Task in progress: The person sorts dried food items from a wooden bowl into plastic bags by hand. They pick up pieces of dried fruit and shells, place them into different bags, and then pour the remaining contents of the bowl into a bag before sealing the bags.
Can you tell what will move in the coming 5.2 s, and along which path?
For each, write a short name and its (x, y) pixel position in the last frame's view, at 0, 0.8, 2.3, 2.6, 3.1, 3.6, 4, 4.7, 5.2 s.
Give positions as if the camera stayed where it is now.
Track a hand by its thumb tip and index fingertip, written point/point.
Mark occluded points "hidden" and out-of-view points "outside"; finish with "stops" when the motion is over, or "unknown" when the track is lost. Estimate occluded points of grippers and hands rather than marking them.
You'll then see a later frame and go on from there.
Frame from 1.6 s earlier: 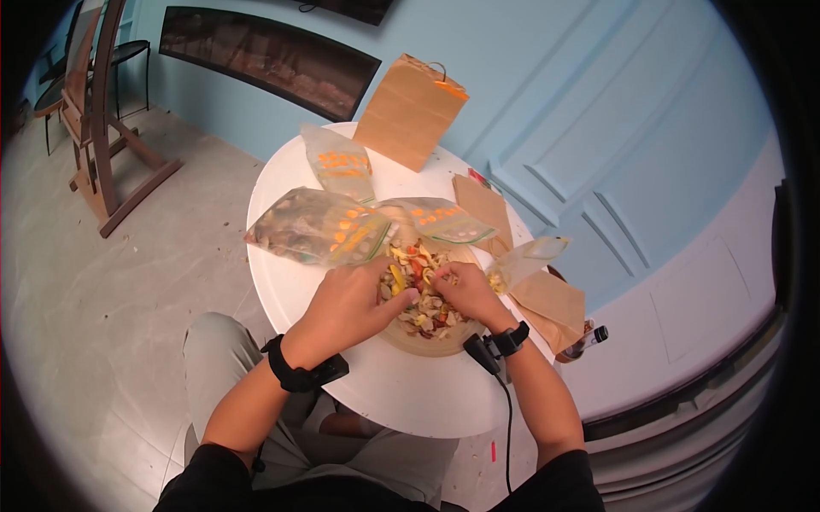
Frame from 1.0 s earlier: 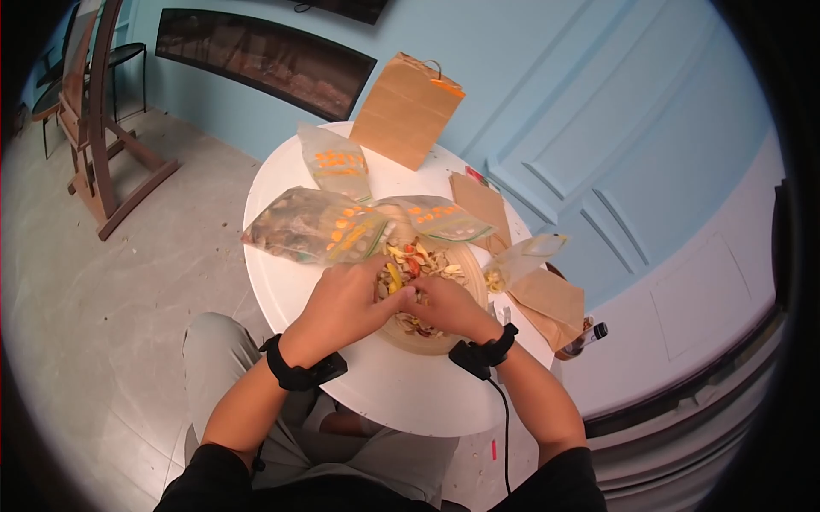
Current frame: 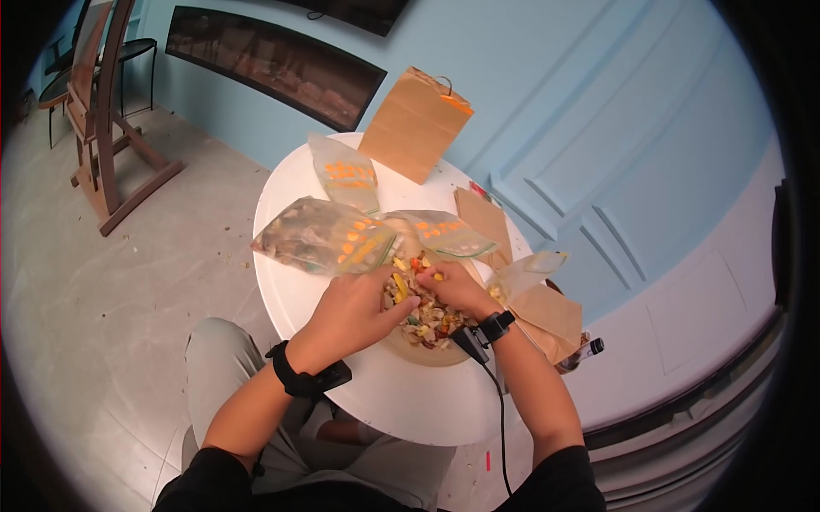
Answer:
handful of yellow and red dried fruit: (398, 288) (414, 326) (370, 313) (368, 317) (392, 317) (386, 315) (394, 311) (394, 313) (388, 330)
small bunch of yellow dried fruit pieces: (436, 275) (448, 292) hidden hidden hidden hidden hidden hidden hidden
left hand: (416, 303)/(396, 284) (413, 295)/(427, 299) (359, 285)/(378, 290) (357, 291)/(375, 295) (376, 288)/(403, 290) (380, 286)/(402, 289) (386, 281)/(408, 284) (384, 282)/(410, 288) (386, 290)/(406, 303)
right hand: (419, 278)/(421, 284) (455, 262)/(444, 269) (413, 294)/(414, 290) (419, 289)/(421, 293) (434, 288)/(425, 287) (443, 327)/(445, 316) (456, 298)/(454, 302) (458, 284)/(459, 280) (455, 287)/(450, 278)

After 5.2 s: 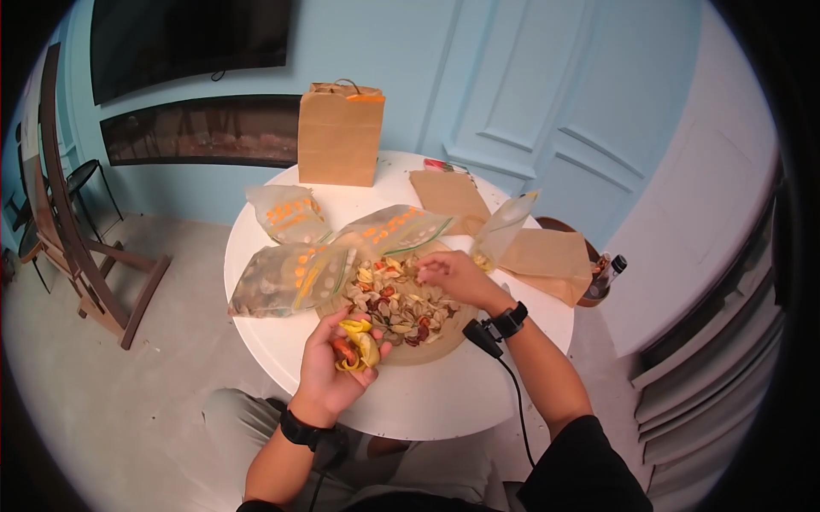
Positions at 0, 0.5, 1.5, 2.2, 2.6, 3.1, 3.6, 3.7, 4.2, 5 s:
handful of yellow and red dried fruit: (355, 347) (358, 363) (515, 193) (527, 186) (529, 199) hidden hidden hidden hidden hidden
left hand: (338, 311)/(362, 316) (347, 329)/(368, 330) (526, 192)/(521, 196) (541, 186)/(533, 188) (541, 196)/(532, 197) (533, 180)/(524, 179) (419, 276)/(411, 276) (402, 303)/(390, 294) (399, 307)/(394, 285) (385, 294)/(383, 273)
right hand: (420, 277)/(415, 270) (439, 279)/(432, 265) (474, 252)/(469, 260) (522, 230)/(521, 227) (523, 225)/(520, 220) (528, 226)/(525, 217) (456, 275)/(456, 268) (434, 291)/(435, 285) (432, 302)/(431, 300) (447, 274)/(442, 277)

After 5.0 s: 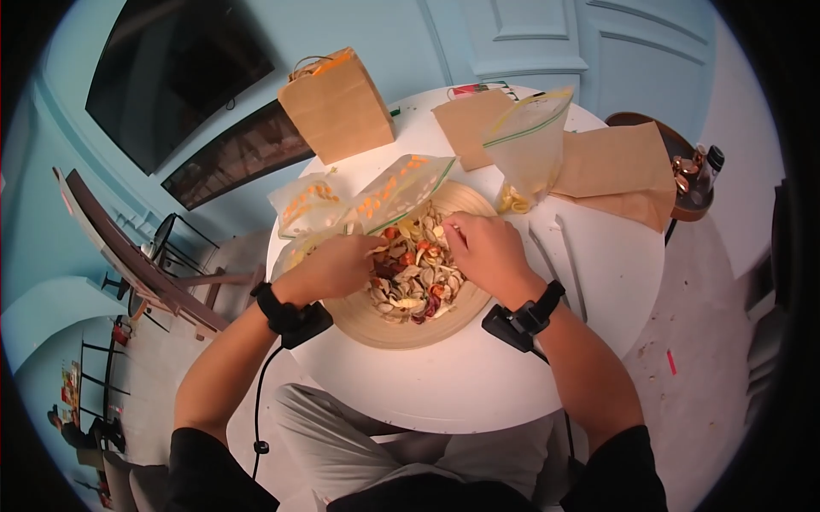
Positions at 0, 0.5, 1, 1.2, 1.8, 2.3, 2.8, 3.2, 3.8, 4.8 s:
left hand: (381, 268)/(383, 242) (403, 260)/(403, 251) (390, 288)/(400, 274) (393, 271)/(403, 259) (437, 270)/(410, 206) (440, 290)/(446, 236) (408, 242)/(417, 236) (381, 261)/(390, 241) (396, 246)/(399, 247) (378, 264)/(378, 236)

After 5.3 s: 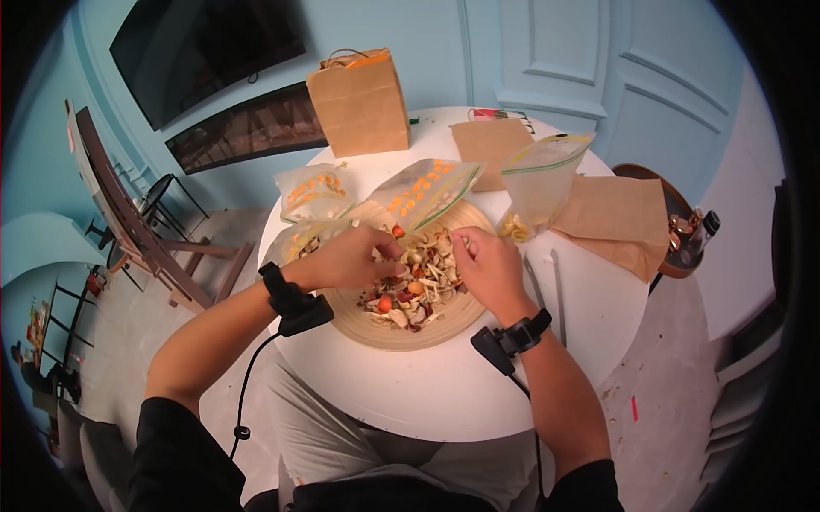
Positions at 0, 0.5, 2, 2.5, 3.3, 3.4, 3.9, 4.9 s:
zip bag of brown dried slices: (305, 241) (305, 241) (305, 241) (268, 254) (243, 264) (241, 264) (243, 263) (247, 262)
left hand: (399, 268)/(394, 264) (377, 226)/(380, 233) (284, 287)/(288, 273) (291, 275)/(285, 248) (274, 269)/(257, 237) (270, 268)/(255, 238) (271, 274)/(257, 246) (277, 270)/(260, 237)
right hand: (456, 240)/(456, 241) (456, 241)/(456, 240) (453, 291)/(452, 286) (440, 277)/(447, 276) (337, 226)/(356, 222) (342, 247)/(360, 234) (355, 252)/(368, 248) (354, 267)/(365, 259)

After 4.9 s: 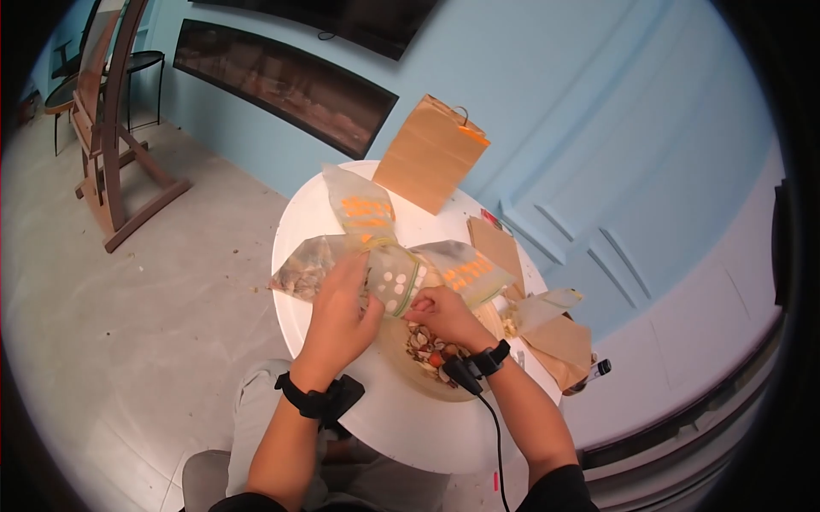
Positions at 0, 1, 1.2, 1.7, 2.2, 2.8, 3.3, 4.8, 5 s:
right hand: (407, 314)/(411, 308) (439, 297)/(436, 289) (426, 303)/(420, 292) (419, 311)/(419, 301) (425, 293)/(424, 290) (413, 303)/(413, 293) (433, 277)/(431, 277) (416, 281)/(422, 269) (417, 306)/(426, 291)

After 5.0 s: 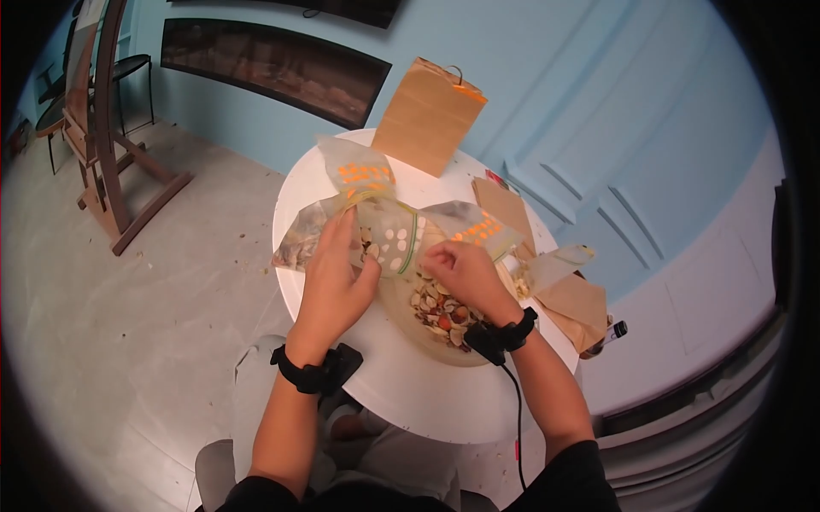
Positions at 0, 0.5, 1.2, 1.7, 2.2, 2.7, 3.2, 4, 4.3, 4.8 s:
zip bag of brown dried slices: (342, 233) (352, 237) (399, 224) (392, 226) (392, 229) (397, 231) (400, 235) (400, 239) (392, 240) (397, 235)
left hand: (371, 259)/(355, 212) (374, 263)/(360, 209) (389, 250)/(384, 195) (395, 255)/(389, 200) (391, 256)/(384, 201) (396, 260)/(386, 205) (401, 263)/(390, 211) (418, 267)/(399, 219) (414, 273)/(403, 220) (404, 258)/(387, 206)
right hand: (422, 267)/(431, 252) (422, 282)/(425, 273) (468, 231)/(457, 230) (446, 242)/(434, 235) (431, 293)/(429, 276) (454, 267)/(458, 259) (421, 310)/(421, 290) (451, 261)/(441, 253) (463, 232)/(437, 222) (453, 316)/(438, 287)

